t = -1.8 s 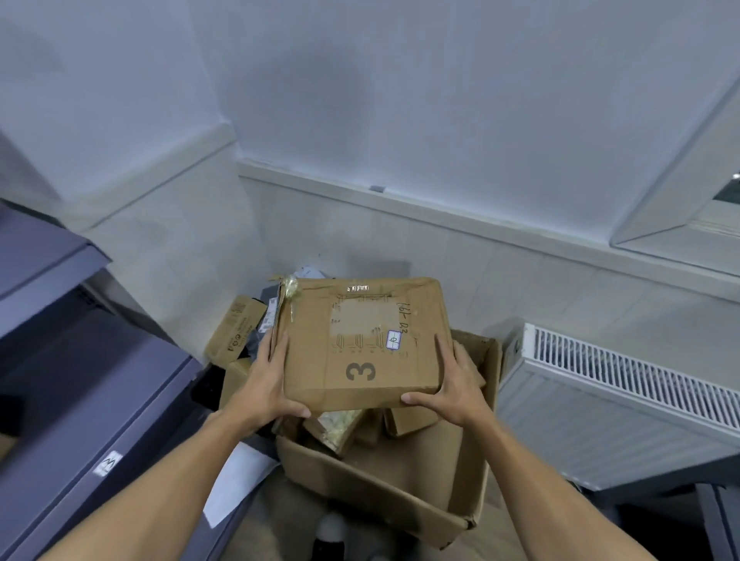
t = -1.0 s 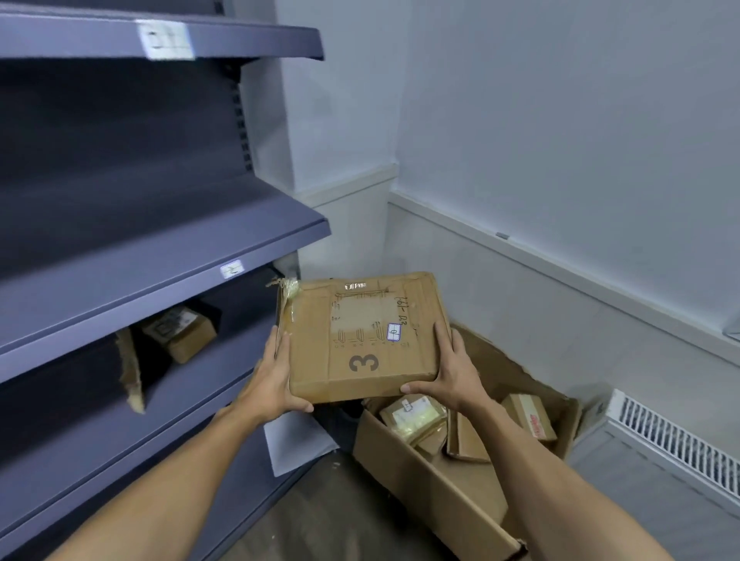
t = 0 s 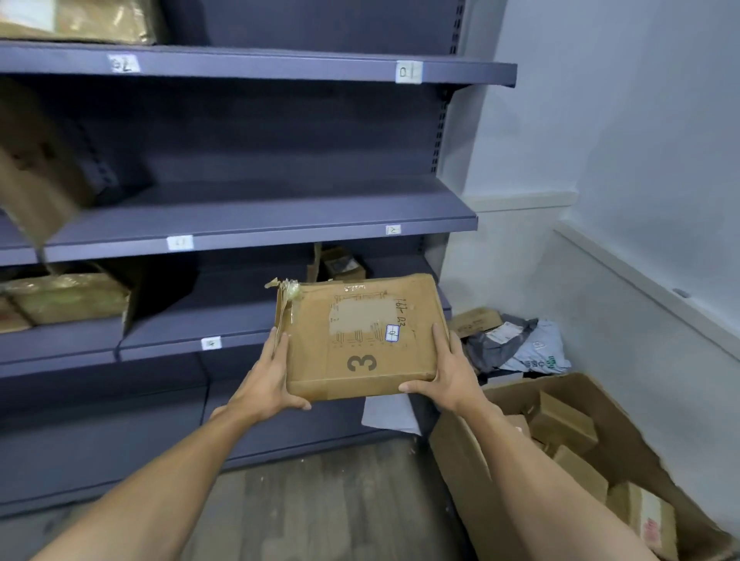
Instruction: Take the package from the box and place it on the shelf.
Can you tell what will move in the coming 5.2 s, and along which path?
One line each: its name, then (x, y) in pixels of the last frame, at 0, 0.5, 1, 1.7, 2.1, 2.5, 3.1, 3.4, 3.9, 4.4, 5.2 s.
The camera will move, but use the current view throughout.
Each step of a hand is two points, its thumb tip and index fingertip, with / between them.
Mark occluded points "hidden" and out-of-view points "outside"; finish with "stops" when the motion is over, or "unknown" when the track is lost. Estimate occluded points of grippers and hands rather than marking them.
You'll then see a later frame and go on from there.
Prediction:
flat cardboard box marked 3: (361, 335) (258, 354) (173, 344) (123, 334) (148, 323) (78, 335) outside outside outside outside outside
left hand: (315, 405)/(279, 325) (223, 434)/(172, 351) (153, 427)/(99, 344) (106, 417)/(58, 330) (129, 398)/(89, 309) (62, 426)/outside outside outside outside outside outside
right hand: (396, 386)/(438, 320) (315, 397)/(353, 320) (249, 387)/(293, 307) (208, 379)/(262, 298) (227, 373)/(285, 292) (175, 375)/(223, 286) outside/(11, 288) outside outside outside outside/(20, 192)

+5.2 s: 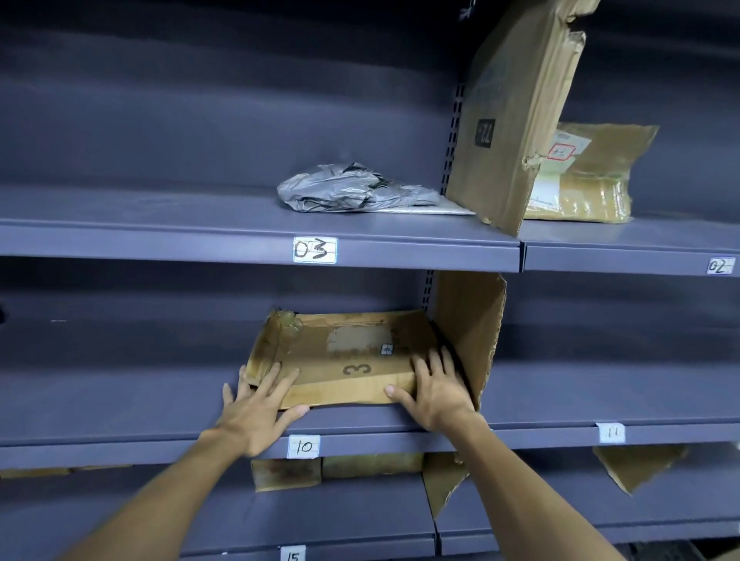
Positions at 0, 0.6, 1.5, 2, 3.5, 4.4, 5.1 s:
flat cardboard box marked 3: (347, 356) (340, 366) (399, 399) hidden hidden hidden hidden
left hand: (305, 404)/(294, 366) (308, 408)/(295, 361) outside/(694, 553) outside outside outside outside
right hand: (391, 379)/(417, 349) (385, 393)/(403, 354) outside outside outside outside outside

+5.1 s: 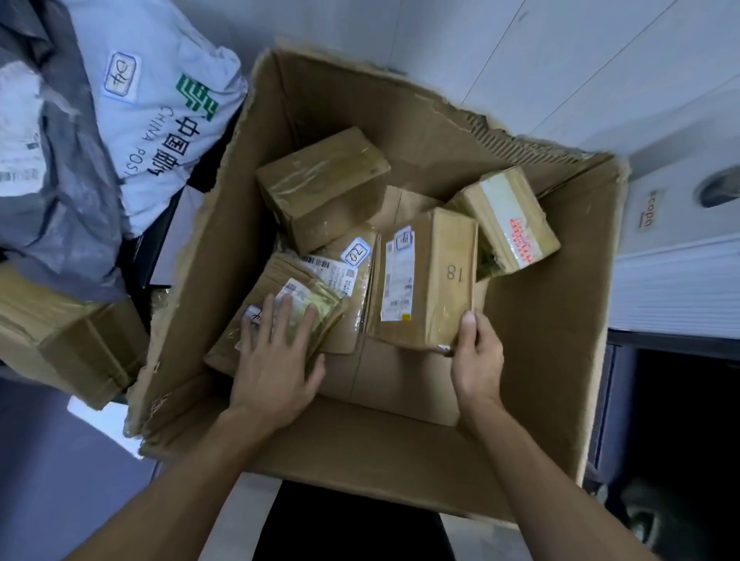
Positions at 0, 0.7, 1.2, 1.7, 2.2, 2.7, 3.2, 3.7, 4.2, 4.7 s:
yellow-taped parcel labeled 14: (281, 318) (287, 316) (305, 316) (316, 303) (319, 287) (315, 326) (305, 320) (306, 358) (301, 356) (315, 308)
brown box with white label marked 14: (423, 279) (418, 313) (401, 363) (420, 371) (426, 380) (422, 380) (422, 381) (432, 355) (410, 364) (412, 344)
left hand: (320, 357)/(306, 313) (316, 367)/(287, 288) (313, 377)/(290, 280) (306, 365)/(292, 267) (306, 340)/(320, 242) (248, 337)/(327, 288) (284, 334)/(233, 292) (258, 351)/(280, 312) (307, 366)/(261, 297) (318, 315)/(258, 266)
right hand: (468, 316)/(452, 321) (443, 336)/(464, 337) (424, 366)/(470, 343) (451, 331)/(455, 359) (484, 347)/(490, 370) (407, 371)/(447, 328) (427, 352)/(450, 326) (487, 347)/(489, 361) (424, 379)/(452, 353) (441, 350)/(451, 342)

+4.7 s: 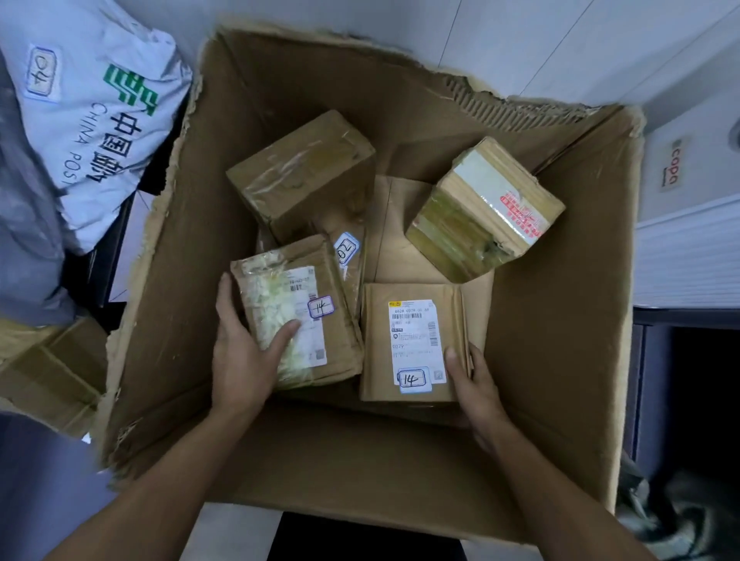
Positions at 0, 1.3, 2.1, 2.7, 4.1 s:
yellow-taped parcel labeled 14: (297, 312) (267, 290) hidden hidden hidden
brown box with white label marked 14: (414, 342) (454, 351) hidden hidden hidden
left hand: (300, 320)/(230, 272) (283, 426)/(194, 252) unknown
right hand: (445, 347)/(456, 337) (511, 378)/(524, 318) unknown

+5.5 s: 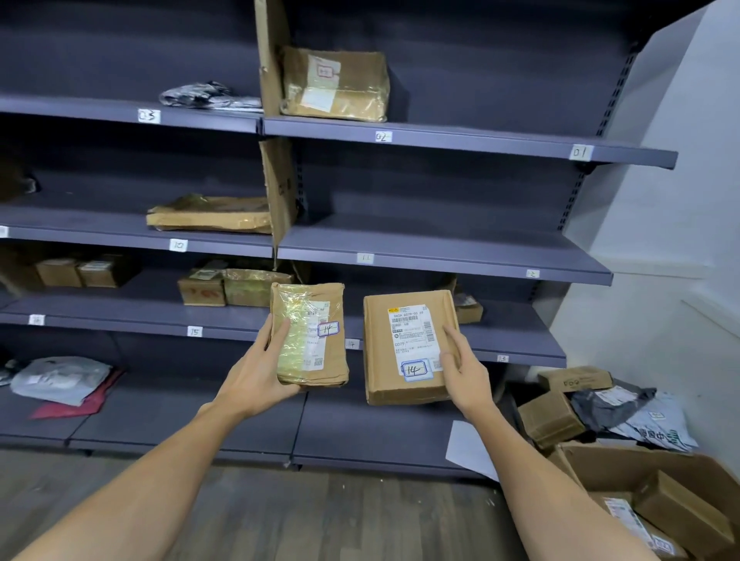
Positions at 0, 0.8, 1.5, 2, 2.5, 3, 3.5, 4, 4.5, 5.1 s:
yellow-taped parcel labeled 14: (310, 333) (282, 344) (345, 315) (335, 309) (331, 300) (328, 293) stops
brown box with white label marked 14: (410, 346) (386, 362) (399, 340) (381, 332) (380, 326) (373, 309) (370, 304) (370, 301) (373, 311) (373, 311)
left hand: (308, 382)/(286, 311) (286, 391)/(265, 324) (343, 347)/(328, 304) (327, 332)/(318, 308) (335, 333)/(334, 317) (337, 321)/(331, 298) (339, 314)/(332, 287) (337, 314)/(333, 285) (361, 315)/(363, 299) (437, 342)/(454, 333)
right hand: (446, 352)/(444, 325) (408, 366)/(407, 339) (422, 325)/(420, 311) (397, 316)/(400, 309) (378, 335)/(385, 321) (373, 322)/(379, 302) (370, 312)/(377, 293) (368, 312)/(376, 292) (378, 317)/(388, 299) (454, 349)/(478, 344)

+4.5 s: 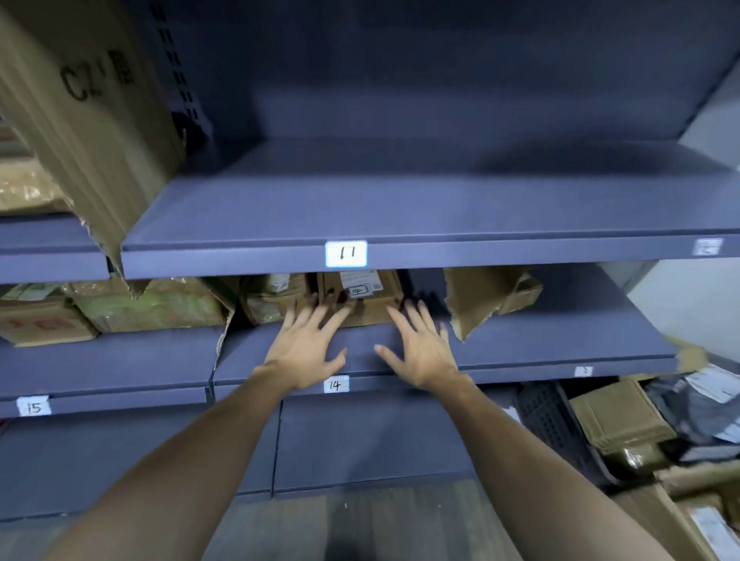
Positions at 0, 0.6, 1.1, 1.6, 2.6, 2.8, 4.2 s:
left hand: (345, 349)/(345, 306) (530, 438)/(541, 383) outside outside outside outside outside
right hand: (377, 343)/(390, 301) (563, 444)/(591, 403) outside outside outside outside outside

